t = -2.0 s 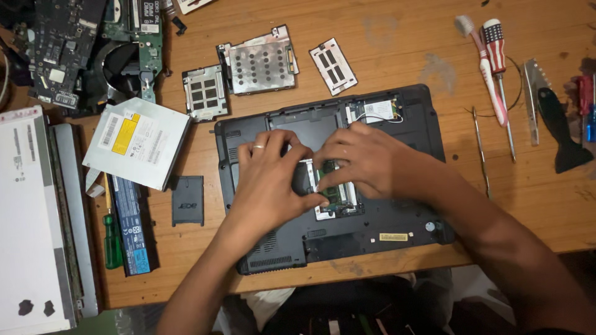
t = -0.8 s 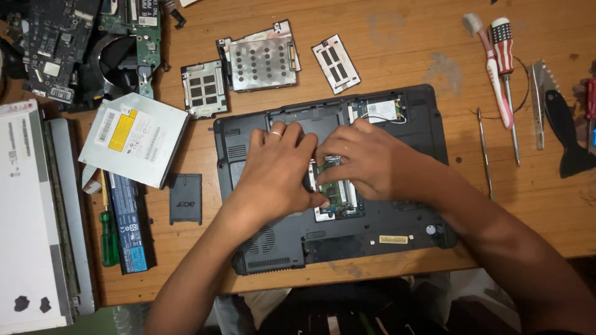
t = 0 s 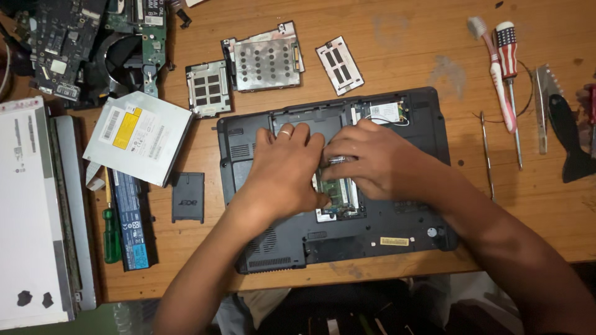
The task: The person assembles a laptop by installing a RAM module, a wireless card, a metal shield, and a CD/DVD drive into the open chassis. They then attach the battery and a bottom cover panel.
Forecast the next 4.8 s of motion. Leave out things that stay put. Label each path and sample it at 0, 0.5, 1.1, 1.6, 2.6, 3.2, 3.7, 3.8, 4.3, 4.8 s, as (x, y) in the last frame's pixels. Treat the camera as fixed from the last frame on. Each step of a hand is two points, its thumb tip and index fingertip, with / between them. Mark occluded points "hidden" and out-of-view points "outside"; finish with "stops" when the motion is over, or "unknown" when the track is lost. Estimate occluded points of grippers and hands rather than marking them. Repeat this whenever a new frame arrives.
small black cover panel with metal lining: (340, 66) (340, 66) (340, 66) (340, 66) (340, 66) (340, 66) (340, 66) (340, 66) (367, 37) (367, 37)
left hand: (322, 207)/(317, 156) (323, 206)/(318, 153) (330, 183)/(312, 159) (237, 89)/(226, 88) (177, 73)/(137, 43) (189, 83)/(177, 61) (217, 84)/(199, 66) (216, 83)/(199, 66) (218, 84)/(206, 74) (218, 82)/(210, 78)
right hand: (360, 173)/(330, 178) (364, 165)/(333, 173) (387, 130)/(358, 132) (404, 106)/(389, 112) (469, 42)/(465, 57) (434, 59)/(424, 64) (349, 74)/(372, 41) (328, 84)/(354, 34) (365, 33)/(367, 1) (357, 44)/(376, 1)

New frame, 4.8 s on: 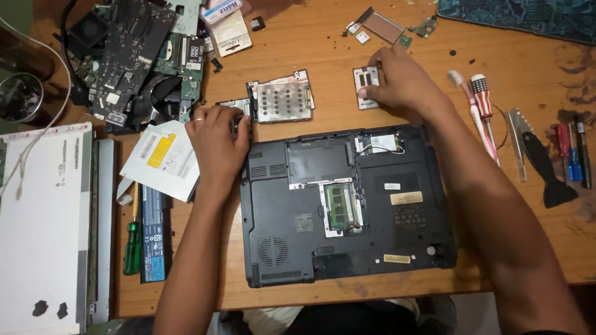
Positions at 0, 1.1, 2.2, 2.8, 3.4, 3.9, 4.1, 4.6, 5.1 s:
small black cover panel with metal lining: (368, 87) (381, 138) (386, 139) (383, 141) (381, 147) (381, 144) (384, 140) (386, 140) (379, 123)
left hand: (246, 119)/(239, 116) (355, 160)/(363, 129) (362, 163)/(363, 130) (362, 162)/(357, 132) (359, 168)/(358, 137) (359, 165)/(358, 135) (359, 169)/(360, 132) (357, 163)/(359, 132) (357, 124)/(354, 132)
right hand: (360, 93)/(374, 62) (406, 147)/(388, 140) (395, 159)/(385, 132) (392, 155)/(386, 133) (366, 135)/(383, 133) (368, 135)/(382, 133) (375, 129)/(381, 127) (388, 165)/(378, 132) (390, 121)/(385, 120)

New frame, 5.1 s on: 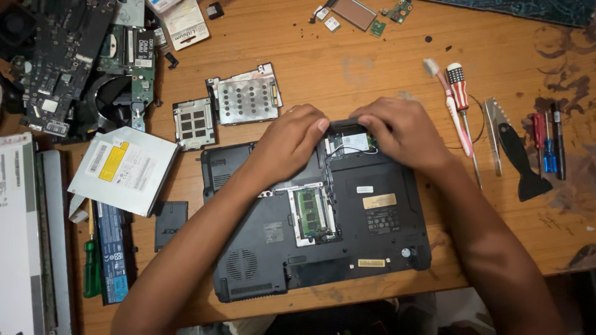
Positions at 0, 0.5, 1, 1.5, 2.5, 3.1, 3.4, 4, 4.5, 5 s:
small black cover panel with metal lining: (347, 125) (350, 121) (350, 125) (355, 140) (353, 141) (348, 142) (350, 141) (354, 141) stops
left hand: (325, 123)/(324, 130) (327, 115)/(323, 125) (330, 127)/(336, 127) (333, 157)/(336, 130) (334, 159)/(333, 134) (339, 161)/(331, 138) (342, 160)/(334, 137) (340, 158)/(336, 129) stops
right hand: (361, 118)/(356, 116) (363, 110)/(358, 111) (361, 122)/(359, 116) (366, 157)/(356, 137) (365, 153)/(348, 130) (377, 160)/(346, 124) (366, 154)/(345, 123) (362, 125)/(352, 123) (365, 129)/(355, 125) (364, 120)/(355, 122)

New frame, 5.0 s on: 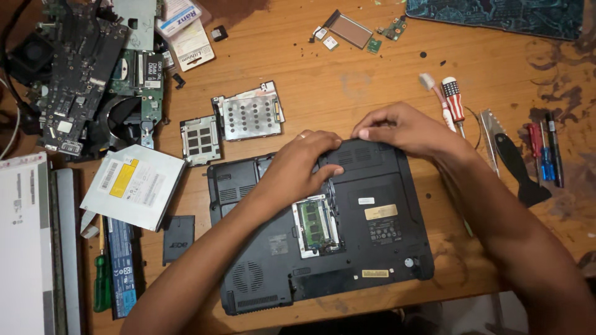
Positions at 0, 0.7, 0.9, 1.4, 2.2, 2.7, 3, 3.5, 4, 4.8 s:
thin metal spudger: (467, 224) (467, 224) (467, 224) (467, 224) (467, 224) (467, 224) (467, 224) (467, 224) (467, 224) (457, 78)
left hand: (341, 172)/(337, 144) (346, 176)/(342, 145) (346, 176)/(342, 146) (343, 173)/(341, 144) (341, 170)/(346, 146) (343, 164)/(346, 145) (344, 159)/(344, 140) (346, 160)/(355, 138) (345, 159)/(355, 137) (347, 163)/(350, 141)
right hand: (364, 133)/(355, 135) (357, 140)/(359, 139) (348, 143)/(362, 141) (347, 147)/(366, 139) (357, 147)/(367, 136) (364, 145)/(367, 143) (364, 132)/(373, 131) (361, 138)/(368, 136) (440, 162)/(459, 164) (412, 108)/(402, 103)

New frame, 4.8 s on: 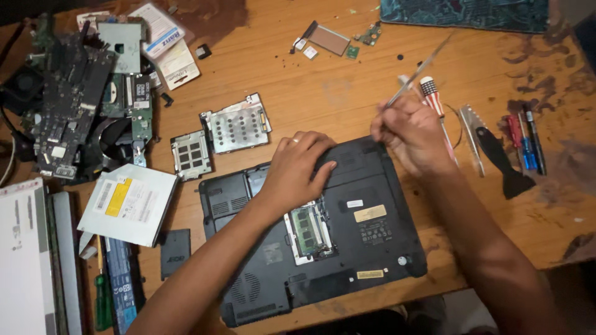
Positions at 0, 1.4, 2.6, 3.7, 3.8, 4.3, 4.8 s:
thin metal spudger: (414, 76) (337, 102) (320, 122) (334, 120) (331, 121) (329, 120) (341, 123)
left hand: (333, 167)/(334, 146) (342, 172)/(332, 147) stops
right hand: (388, 110)/(379, 107) (339, 137)/(338, 137) (335, 150)/(350, 142) (346, 143)/(364, 135) (347, 142)/(364, 133) (345, 141)/(364, 133) (351, 141)/(355, 133)

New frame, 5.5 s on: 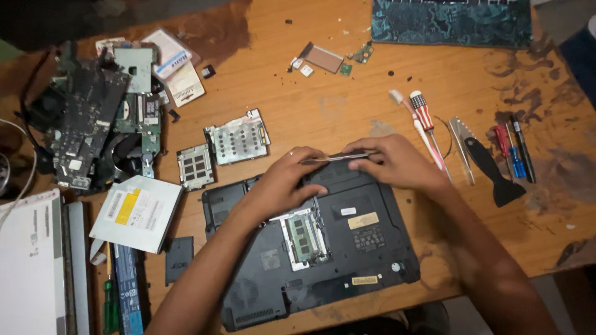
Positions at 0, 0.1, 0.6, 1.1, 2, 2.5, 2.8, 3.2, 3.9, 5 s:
small black cover panel with metal lining: (339, 168) (339, 170) (339, 169) (338, 168) (335, 168) (321, 150) (325, 149) (329, 152) (332, 158) (336, 167)
thin metal spudger: (343, 157) (348, 163) (347, 184) (344, 181) (373, 122) (361, 127) (368, 131) stops
left hand: (326, 195)/(328, 164) (323, 190)/(326, 163) (324, 190)/(325, 162) (324, 188)/(325, 163) (328, 186)/(326, 161) (311, 150)/(314, 145) (311, 157)/(317, 141) (309, 161)/(318, 150) (292, 177)/(315, 155) (304, 187)/(316, 162)
right hand: (349, 167)/(342, 153) (360, 181)/(349, 153) (357, 184)/(345, 152) (353, 179)/(346, 151) (379, 135)/(386, 141) (365, 143)/(362, 124) (345, 149)/(343, 132) (352, 153)/(350, 139) (362, 161)/(353, 152) (353, 176)/(343, 161)

